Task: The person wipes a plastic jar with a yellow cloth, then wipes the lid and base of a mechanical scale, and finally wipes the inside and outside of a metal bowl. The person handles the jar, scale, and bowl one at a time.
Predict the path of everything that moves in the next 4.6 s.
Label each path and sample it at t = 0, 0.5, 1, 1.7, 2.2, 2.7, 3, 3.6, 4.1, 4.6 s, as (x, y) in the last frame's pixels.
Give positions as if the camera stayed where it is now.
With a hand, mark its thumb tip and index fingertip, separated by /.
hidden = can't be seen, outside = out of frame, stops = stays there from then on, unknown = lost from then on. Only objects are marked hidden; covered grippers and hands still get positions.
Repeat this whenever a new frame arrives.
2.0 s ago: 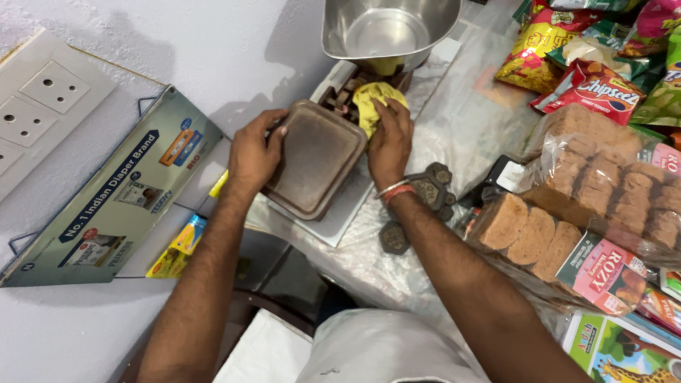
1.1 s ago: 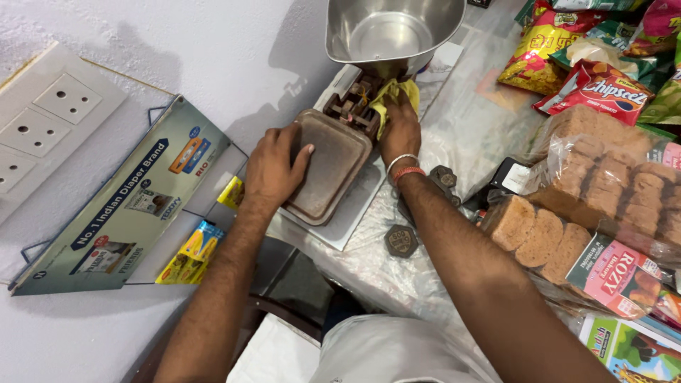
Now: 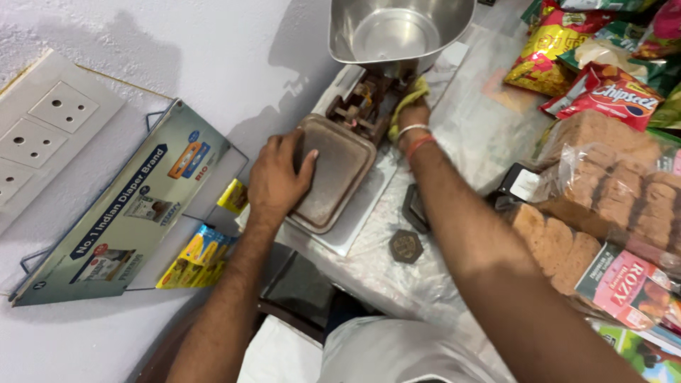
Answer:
yellow cloth: (408, 104) (372, 171) (353, 201) (344, 214) (380, 185) (313, 129) (283, 115) (288, 177) (308, 143) (307, 159)
left hand: (315, 154)/(300, 131) (316, 152)/(300, 129) (315, 154)/(299, 130) (316, 154)/(300, 132) (308, 149)/(298, 136) (275, 118)/(288, 112) (281, 114)/(280, 92) (298, 176)/(309, 162) (310, 162)/(318, 157) (317, 160)/(323, 143)
right hand: (408, 77)/(406, 60) (371, 155)/(362, 144) (344, 197)/(341, 179) (339, 212)/(348, 183) (379, 180)/(391, 160) (313, 126)/(314, 102) (304, 130)/(300, 98) (305, 167)/(290, 131) (300, 179)/(282, 146) (306, 182)/(282, 150)

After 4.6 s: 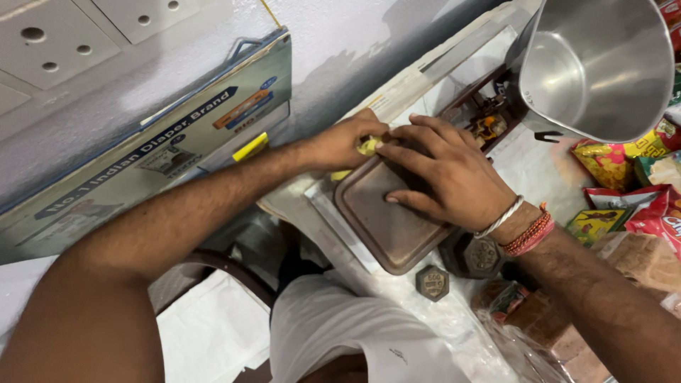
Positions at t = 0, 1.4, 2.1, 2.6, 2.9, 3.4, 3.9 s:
yellow cloth: (364, 149) (328, 175) (311, 199) (365, 144) (393, 120) (412, 108) (453, 95)
left hand: (375, 155)/(392, 142) (354, 173)/(367, 166) (323, 192)/(334, 185) (398, 136)/(406, 125) (413, 121)/(414, 108) (421, 115)/(421, 112) (476, 84)/(473, 79)
right hand: (392, 198)/(382, 148) (384, 185)/(381, 137) (388, 182)/(382, 132) (392, 184)/(385, 133) (391, 185)/(385, 137) (393, 184)/(386, 137) (396, 184)/(392, 135)

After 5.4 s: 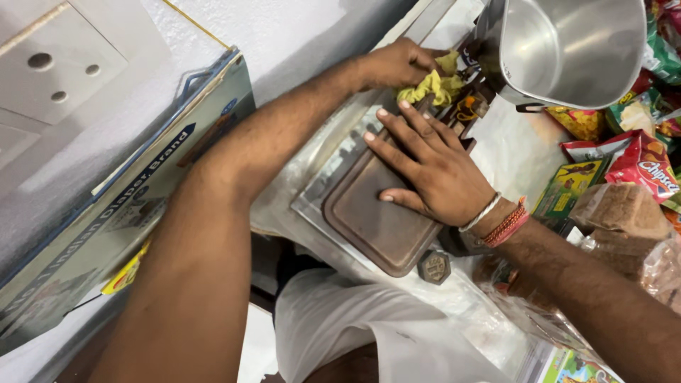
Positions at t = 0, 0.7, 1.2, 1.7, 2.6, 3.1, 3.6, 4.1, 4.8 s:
yellow cloth: (434, 83) (457, 71) (422, 92) (416, 105) (399, 144) (519, 175) (516, 183) (513, 183) (548, 141)
steel bowl with spout: (568, 40) (568, 40) (568, 40) (568, 40) (568, 40) (568, 40) (544, 37) (549, 31) outside
left hand: (432, 81)/(452, 78) (487, 43)/(493, 28) (408, 101)/(427, 85) (405, 94)/(422, 91) (378, 150)/(398, 130) (471, 58)/(432, 44) (457, 29)/(447, 33) (455, 25)/(438, 15) (395, 2)/outside
right hand: (379, 198)/(369, 137) (379, 200)/(371, 139) (379, 200)/(371, 138) (385, 201)/(385, 152) (390, 223)/(417, 168) (523, 181)/(543, 153) (524, 182)/(539, 158) (518, 182)/(533, 160) (551, 149)/(574, 122)

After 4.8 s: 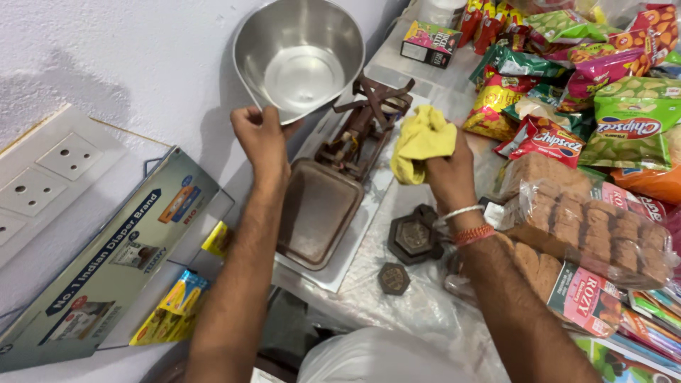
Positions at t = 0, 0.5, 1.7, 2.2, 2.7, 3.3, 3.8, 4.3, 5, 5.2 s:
yellow cloth: (421, 141) (446, 113) (410, 105) (383, 106) (365, 129) (358, 125) (375, 104) (369, 85) (379, 73) (376, 86)
steel bowl with spout: (299, 60) (298, 151) (294, 201) (298, 205) stops
left hand: (273, 106)/(260, 107) (213, 174)/(206, 172) (244, 164)/(234, 148) (337, 105)/(330, 110) (343, 105)/(345, 115) (341, 111)/(351, 91) (346, 114)/(350, 111) (349, 115)/(352, 115) (343, 112)/(352, 115) (344, 112)/(353, 113)
right hand: (426, 146)/(430, 123) (446, 110)/(449, 94) (407, 106)/(408, 80) (392, 105)/(385, 80) (364, 129)/(360, 108) (377, 132)/(355, 114) (389, 110)/(375, 96) (371, 99)/(369, 78) (389, 80)/(386, 69) (392, 89)/(392, 77)

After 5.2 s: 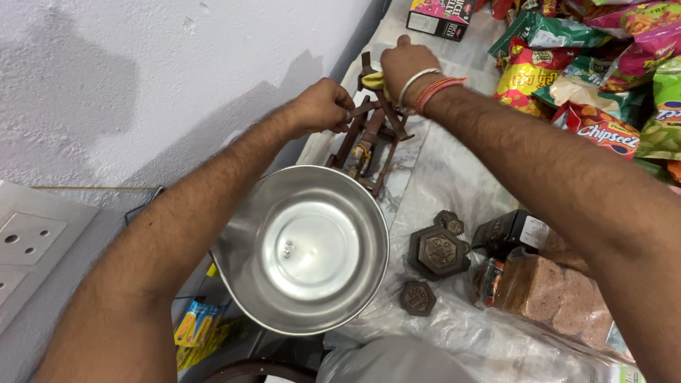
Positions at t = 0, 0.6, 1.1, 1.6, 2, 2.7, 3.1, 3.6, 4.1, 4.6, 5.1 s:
yellow cloth: (377, 81) (402, 94) (400, 115) (393, 126) (382, 137) (377, 89) (382, 83) (439, 71) (413, 126) (393, 144) (403, 121)
left hand: (343, 115)/(353, 115) (348, 114)/(351, 112) (343, 114)/(346, 111) (342, 113)/(346, 112) (339, 115)/(345, 110) (341, 123)/(346, 117) (347, 120)/(348, 107) (351, 122)/(352, 118) (355, 120)/(355, 117) stops
right hand: (394, 84)/(394, 69) (408, 100)/(402, 81) (413, 117)/(388, 98) (391, 123)/(374, 106) (389, 134)/(366, 128) (386, 88)/(370, 75) (384, 78)/(375, 66) (441, 68)/(433, 60) (398, 127)/(393, 120) (386, 156)/(395, 140) (393, 141)/(397, 110)

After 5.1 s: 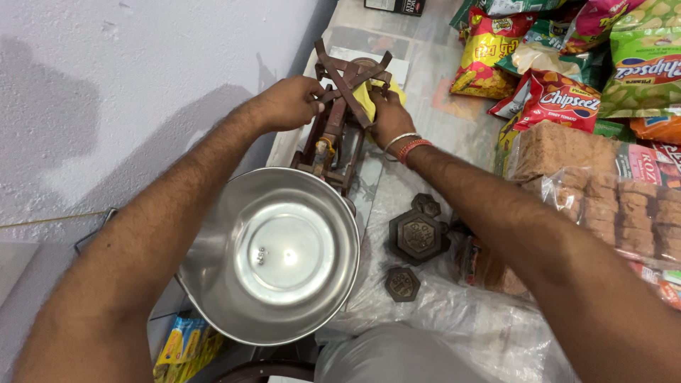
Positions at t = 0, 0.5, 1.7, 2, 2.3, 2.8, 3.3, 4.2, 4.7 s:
yellow cloth: (375, 98) (361, 123) (410, 93) (404, 2) (282, 9) (304, 104) (318, 90) (298, 132) (307, 89)
left hand: (324, 105)/(323, 97) (323, 111)/(325, 100) (316, 105)/(321, 93) (318, 50)/(303, 30) (289, 12)/outside (304, 109)/(313, 104) (320, 82)/(331, 78) (302, 140)/(310, 139) (325, 75)/(339, 84)
right hand: (367, 121)/(367, 87) (356, 140)/(355, 108) (404, 85)/(402, 73) outside (298, 22)/(294, 11) (374, 65)/(378, 33) (369, 94)/(366, 61) (370, 96)/(368, 59) (369, 88)/(367, 55)

